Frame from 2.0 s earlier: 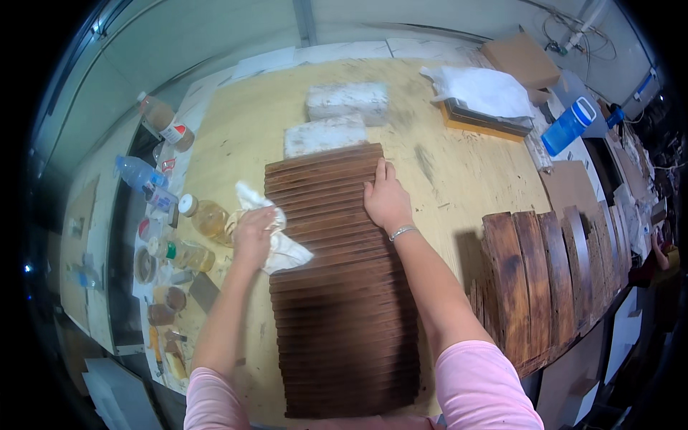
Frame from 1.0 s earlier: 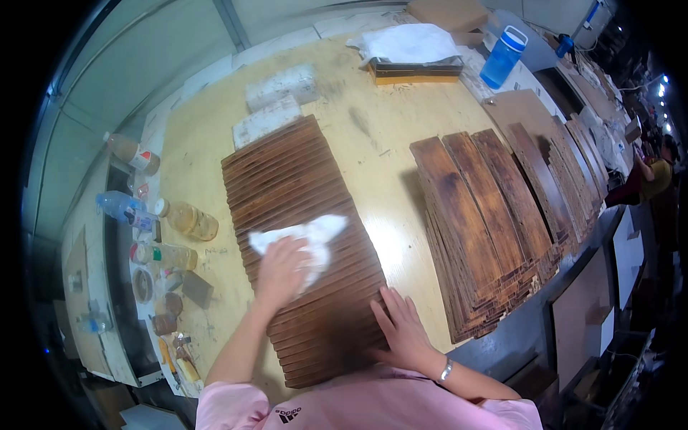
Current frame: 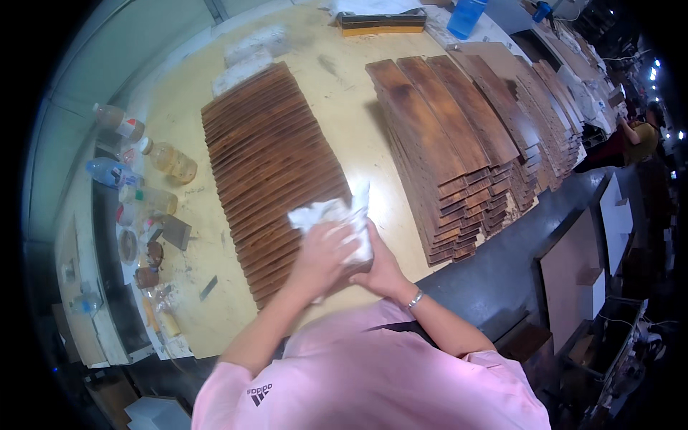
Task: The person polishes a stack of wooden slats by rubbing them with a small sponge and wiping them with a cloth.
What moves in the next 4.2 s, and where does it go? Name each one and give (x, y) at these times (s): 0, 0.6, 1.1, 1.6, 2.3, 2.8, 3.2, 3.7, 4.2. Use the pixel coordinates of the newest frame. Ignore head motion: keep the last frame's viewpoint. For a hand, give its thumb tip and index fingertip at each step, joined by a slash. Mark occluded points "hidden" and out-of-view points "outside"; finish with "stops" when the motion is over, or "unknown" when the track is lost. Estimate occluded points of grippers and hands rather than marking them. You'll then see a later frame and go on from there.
stained white cloth: (338, 226) (312, 243) (282, 226) (261, 220) stops
yellow air blow gun: (149, 314) (149, 314) (149, 314) (149, 314) (151, 320) (208, 374) (395, 323) (401, 317) (341, 369)
left hand: (340, 264)/(353, 243) (317, 282)/(328, 265) (291, 253)/(295, 233) (209, 295)/(208, 290) (163, 327)/(151, 322) (233, 365)/(210, 350) (399, 330)/(380, 321) (404, 322)/(385, 318) (350, 369)/(337, 363)
right hand: (349, 280)/(372, 220) (373, 284)/(379, 247) (393, 291)/(392, 264) (381, 274)/(392, 235) (376, 274)/(388, 241) (373, 275)/(378, 239) (410, 258)/(398, 236) (408, 274)/(392, 262) (332, 284)/(309, 262)

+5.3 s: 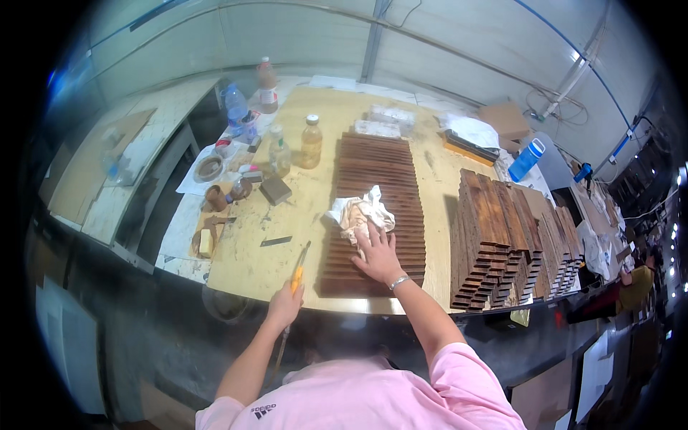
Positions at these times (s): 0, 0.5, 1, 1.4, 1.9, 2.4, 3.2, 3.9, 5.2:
stained white cloth: (361, 215) (361, 215) (361, 215) (361, 215) (361, 215) (370, 216) (383, 224) (385, 226) (379, 226)
yellow air blow gun: (297, 277) (305, 273) (330, 322) (334, 330) (325, 326) (332, 314) (319, 293) (325, 235) (183, 255)
left hand: (301, 286)/(297, 288) (310, 284)/(304, 284) (331, 334)/(321, 325) (333, 341)/(322, 331) (326, 337)/(315, 327) (334, 327)/(323, 315) (318, 306)/(311, 296) (325, 245)/(316, 246) (190, 267)/(177, 262)
right hand: (353, 261)/(358, 231) (347, 289)/(350, 252) (349, 289)/(354, 248) (348, 288)/(352, 247) (350, 274)/(356, 239) (369, 234)/(368, 219) (370, 256)/(367, 242) (366, 262)/(364, 246) (374, 267)/(370, 247)

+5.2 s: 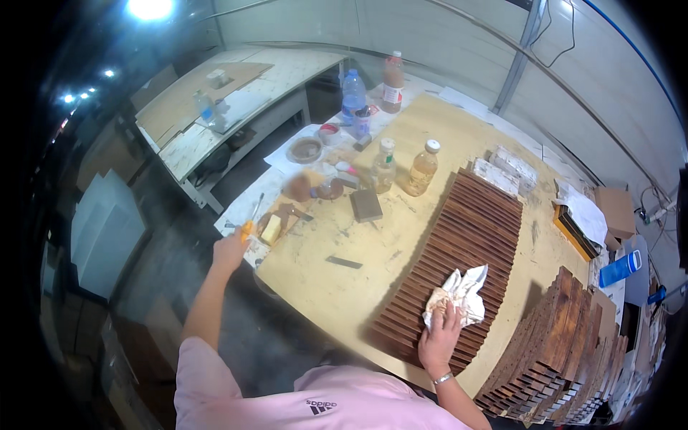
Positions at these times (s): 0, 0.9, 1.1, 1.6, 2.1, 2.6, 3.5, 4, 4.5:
stained white cloth: (456, 297) (462, 300) (462, 299) (460, 277) (370, 281) (399, 259) (415, 247) (415, 247) hidden
yellow air blow gun: (247, 229) (264, 198) stops
left hand: (251, 242)/(240, 231) (331, 241)/(335, 229) (401, 314)/(422, 279) (442, 285)/(455, 271) (347, 277)/(359, 279) (371, 265)/(385, 260) (409, 290)/(418, 281) (451, 219)/(456, 206) (478, 195)/(470, 175)
right hand: (430, 330)/(436, 310) (433, 336)/(440, 314) (432, 334)/(441, 312) (422, 367)/(465, 338) (418, 361)/(460, 334) (421, 362)/(459, 336) (408, 355)/(435, 324) (419, 348)/(433, 314) (412, 343)/(423, 316)

